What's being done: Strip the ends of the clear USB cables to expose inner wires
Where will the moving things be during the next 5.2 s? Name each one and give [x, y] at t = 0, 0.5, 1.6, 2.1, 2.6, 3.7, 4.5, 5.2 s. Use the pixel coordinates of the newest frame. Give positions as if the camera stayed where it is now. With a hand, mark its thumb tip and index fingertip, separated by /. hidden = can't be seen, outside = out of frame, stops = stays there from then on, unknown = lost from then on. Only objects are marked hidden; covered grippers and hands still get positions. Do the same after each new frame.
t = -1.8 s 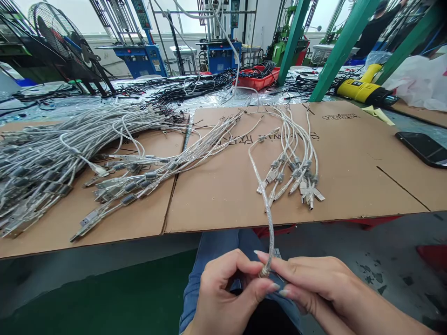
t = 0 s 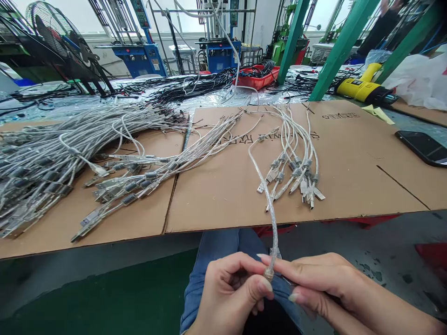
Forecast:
clear USB cable: [270, 200] [272, 201] [277, 200] [280, 199] [283, 199] [287, 198] [281, 195] [277, 197]
small dark metal cutting tool: [286, 281] hidden hidden hidden [291, 282] [292, 284] [320, 251] [323, 267]
left hand: [273, 273]/[264, 283] [277, 279]/[271, 285] [271, 273]/[277, 290] [270, 267]/[271, 285] [269, 267]/[271, 286] [275, 266]/[273, 297] [276, 273]/[290, 285] [276, 287]/[281, 292]
right hand: [290, 283]/[254, 281] [296, 281]/[273, 295] [294, 275]/[277, 300] [293, 282]/[262, 283] [300, 284]/[271, 300] [292, 283]/[274, 303] [285, 246]/[296, 284] [280, 275]/[298, 291]

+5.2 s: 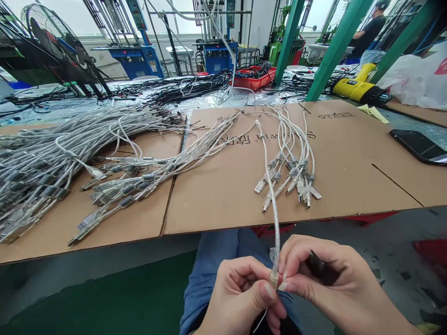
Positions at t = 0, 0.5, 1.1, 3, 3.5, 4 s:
clear USB cable: [273, 197] [272, 198] [277, 198] hidden [279, 113] [272, 140]
small dark metal cutting tool: [318, 265] [293, 283] [292, 276] hidden hidden hidden
right hand: [276, 274]/[294, 290] [295, 278]/[277, 310] [292, 278]/[259, 298] unknown

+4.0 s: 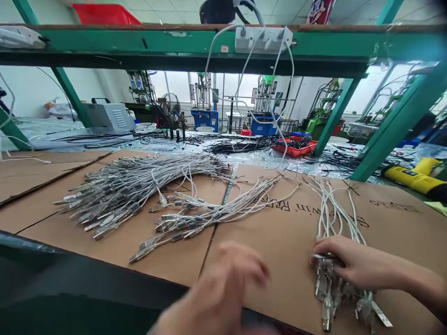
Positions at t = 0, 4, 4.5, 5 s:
right hand: [334, 263]/[313, 260] outside outside outside

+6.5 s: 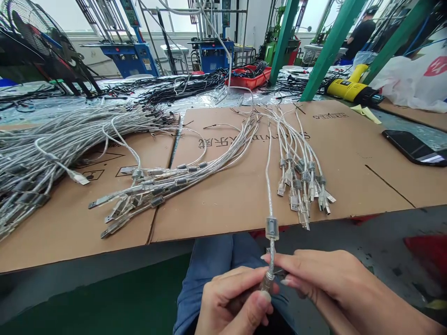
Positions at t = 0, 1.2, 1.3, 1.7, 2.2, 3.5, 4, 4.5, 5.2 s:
clear USB cable: [270, 207] hidden hidden [263, 208] [255, 206] [276, 213] [272, 211] [277, 212] [273, 210]
small dark metal cutting tool: [281, 274] [310, 268] [306, 272] [299, 261] [312, 281] [283, 296] [280, 289] [282, 291] [279, 293]
right hand: [281, 277]/[264, 278] [285, 252]/[262, 251] [291, 259]/[265, 251] [265, 275]/[261, 267] [267, 278]/[277, 295] [290, 300]/[255, 304] [276, 292]/[255, 308] [285, 297]/[252, 292] [277, 302]/[244, 301]

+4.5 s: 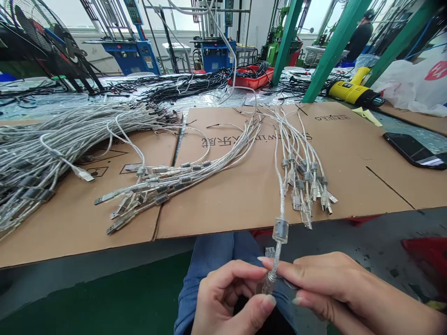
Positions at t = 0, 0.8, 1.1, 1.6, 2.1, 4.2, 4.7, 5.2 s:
clear USB cable: [282, 210] [278, 208] [278, 208] [272, 209] [276, 207] [287, 208] [281, 206] [277, 206]
small dark metal cutting tool: [290, 285] [287, 286] [286, 285] [283, 287] [284, 287] hidden hidden [279, 278]
left hand: [273, 295]/[265, 276] [265, 298]/[263, 279] [264, 297]/[262, 280] [263, 307]/[259, 282] [261, 297]/[257, 283] [257, 290]/[262, 285] [251, 286]/[256, 279] [254, 289]/[258, 282]
right hand: [293, 290]/[260, 286] [286, 294]/[253, 294] [285, 290]/[248, 295] [289, 285]/[258, 291] [288, 287]/[263, 319] unknown

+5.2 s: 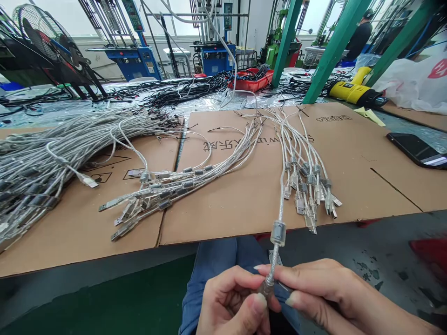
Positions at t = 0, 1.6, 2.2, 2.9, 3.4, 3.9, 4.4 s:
small dark metal cutting tool: [285, 288] [291, 288] [327, 298] [324, 271] [295, 285] [294, 283] [323, 285]
left hand: [260, 298]/[263, 292] [259, 296]/[267, 292] [270, 306]/[270, 289] [268, 302]/[274, 294] [268, 306]/[276, 298] [273, 305]/[276, 295] [266, 296]/[278, 295]
right hand: [284, 289]/[261, 328] [296, 292]/[261, 293] [281, 287]/[280, 280] [321, 264]/[301, 270] [300, 285]/[284, 300] [305, 290]/[293, 311] [306, 289]/[278, 271]

